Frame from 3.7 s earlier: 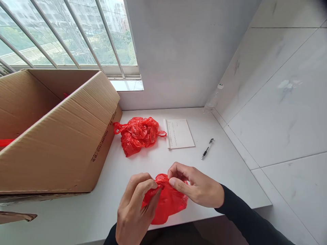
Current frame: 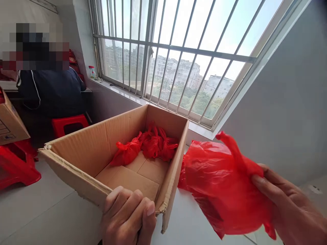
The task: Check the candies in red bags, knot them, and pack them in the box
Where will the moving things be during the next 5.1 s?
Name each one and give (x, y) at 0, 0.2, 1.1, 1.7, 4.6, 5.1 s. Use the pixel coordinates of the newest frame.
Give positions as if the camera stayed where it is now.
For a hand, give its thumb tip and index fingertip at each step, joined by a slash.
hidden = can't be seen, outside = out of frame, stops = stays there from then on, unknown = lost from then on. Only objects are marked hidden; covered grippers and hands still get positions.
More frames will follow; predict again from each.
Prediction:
red plastic bag of candies: (229, 189) (227, 227) outside outside hidden hidden
large cardboard box: (128, 162) (123, 160) (146, 157) (146, 157) (164, 146) (175, 138)
left hand: (145, 203)/(151, 217) (169, 212)/(169, 185) (240, 244)/outside (230, 218)/(229, 218) (172, 158)/(174, 150) (174, 142)/(172, 132)
right hand: (250, 179)/(237, 163) (240, 205)/(227, 206) outside outside unknown

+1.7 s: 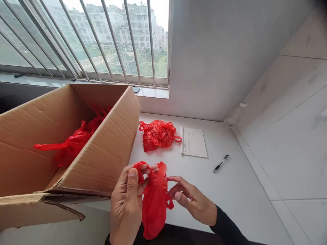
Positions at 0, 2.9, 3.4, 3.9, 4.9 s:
red plastic bag of candies: (153, 139) (153, 139) (153, 139) (156, 138) (181, 182)
large cardboard box: (74, 146) (57, 137) (79, 121) (129, 122) (129, 122)
left hand: (134, 171)/(143, 169) (81, 144)/(84, 134) (83, 125)/(77, 115) (155, 139)/(152, 135) (165, 178)/(166, 179)

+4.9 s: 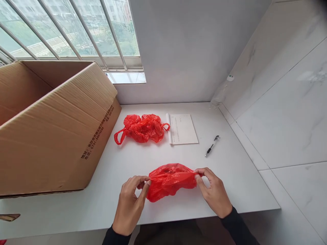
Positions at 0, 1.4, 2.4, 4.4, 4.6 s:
red plastic bag of candies: (171, 181) (170, 188) (169, 188) (174, 189) (174, 185)
left hand: (151, 183)/(153, 183) (148, 199)/(143, 194) (143, 203)/(135, 192) (152, 193)/(153, 204) (160, 193)/(151, 177)
right hand: (196, 176)/(192, 174) (186, 203)/(178, 205) (194, 173)/(190, 173) (194, 187)/(189, 180) (186, 193)/(180, 184)

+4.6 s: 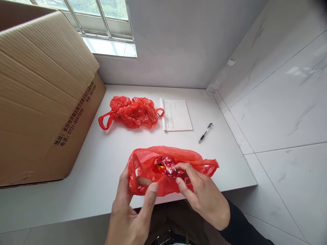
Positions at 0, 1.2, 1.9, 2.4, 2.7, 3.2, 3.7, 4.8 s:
red plastic bag of candies: (168, 171) (172, 168) (172, 169) (164, 180) (161, 182) (171, 169) (167, 178) (168, 177)
red and white candy packet: (170, 168) (174, 189) (178, 183) (152, 179) (152, 179) (152, 179) (152, 179) hidden
small red and yellow candy packet: hidden hidden hidden (164, 169) (162, 169) (164, 175) (178, 168) hidden
left hand: (154, 181)/(143, 164) (165, 179)/(149, 156) (167, 183)/(146, 156) (139, 190)/(133, 179) (136, 198)/(126, 180) (160, 179)/(159, 175) (146, 187)/(143, 175) (150, 190)/(151, 182)
right hand: (180, 179)/(174, 170) (179, 183)/(171, 177) (181, 172)/(178, 170) (168, 173)/(160, 164) (175, 173)/(167, 165) (169, 187)/(170, 171) (184, 165)/(182, 165) (162, 157)/(162, 153)

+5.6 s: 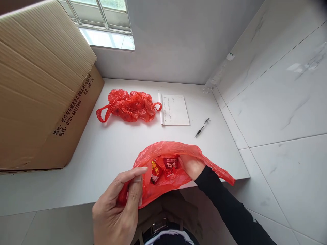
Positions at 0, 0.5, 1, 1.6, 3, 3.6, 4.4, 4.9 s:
red plastic bag of candies: (165, 170) (164, 166) (162, 172) (169, 179) (162, 170) (161, 171) (162, 178) (163, 176)
left hand: (139, 180)/(143, 174) (139, 178)/(130, 162) unknown
right hand: (181, 155)/(175, 155) (182, 175)/(174, 171) (225, 147)/(219, 147) (240, 131)/(232, 125) (179, 159)/(175, 161) (176, 165)/(166, 152) (165, 156)/(166, 158) (167, 153)/(166, 154)

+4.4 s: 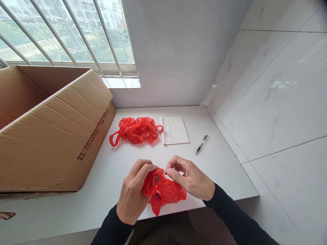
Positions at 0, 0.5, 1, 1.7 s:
red plastic bag of candies: (166, 191) (166, 190) (164, 187) (159, 188)
left hand: (151, 174)/(158, 174) (155, 177)/(162, 172) (152, 181)/(158, 174) (155, 187)/(148, 169)
right hand: (167, 171)/(168, 174) (168, 169)/(168, 170) (167, 166)/(167, 170) (166, 180)/(165, 176)

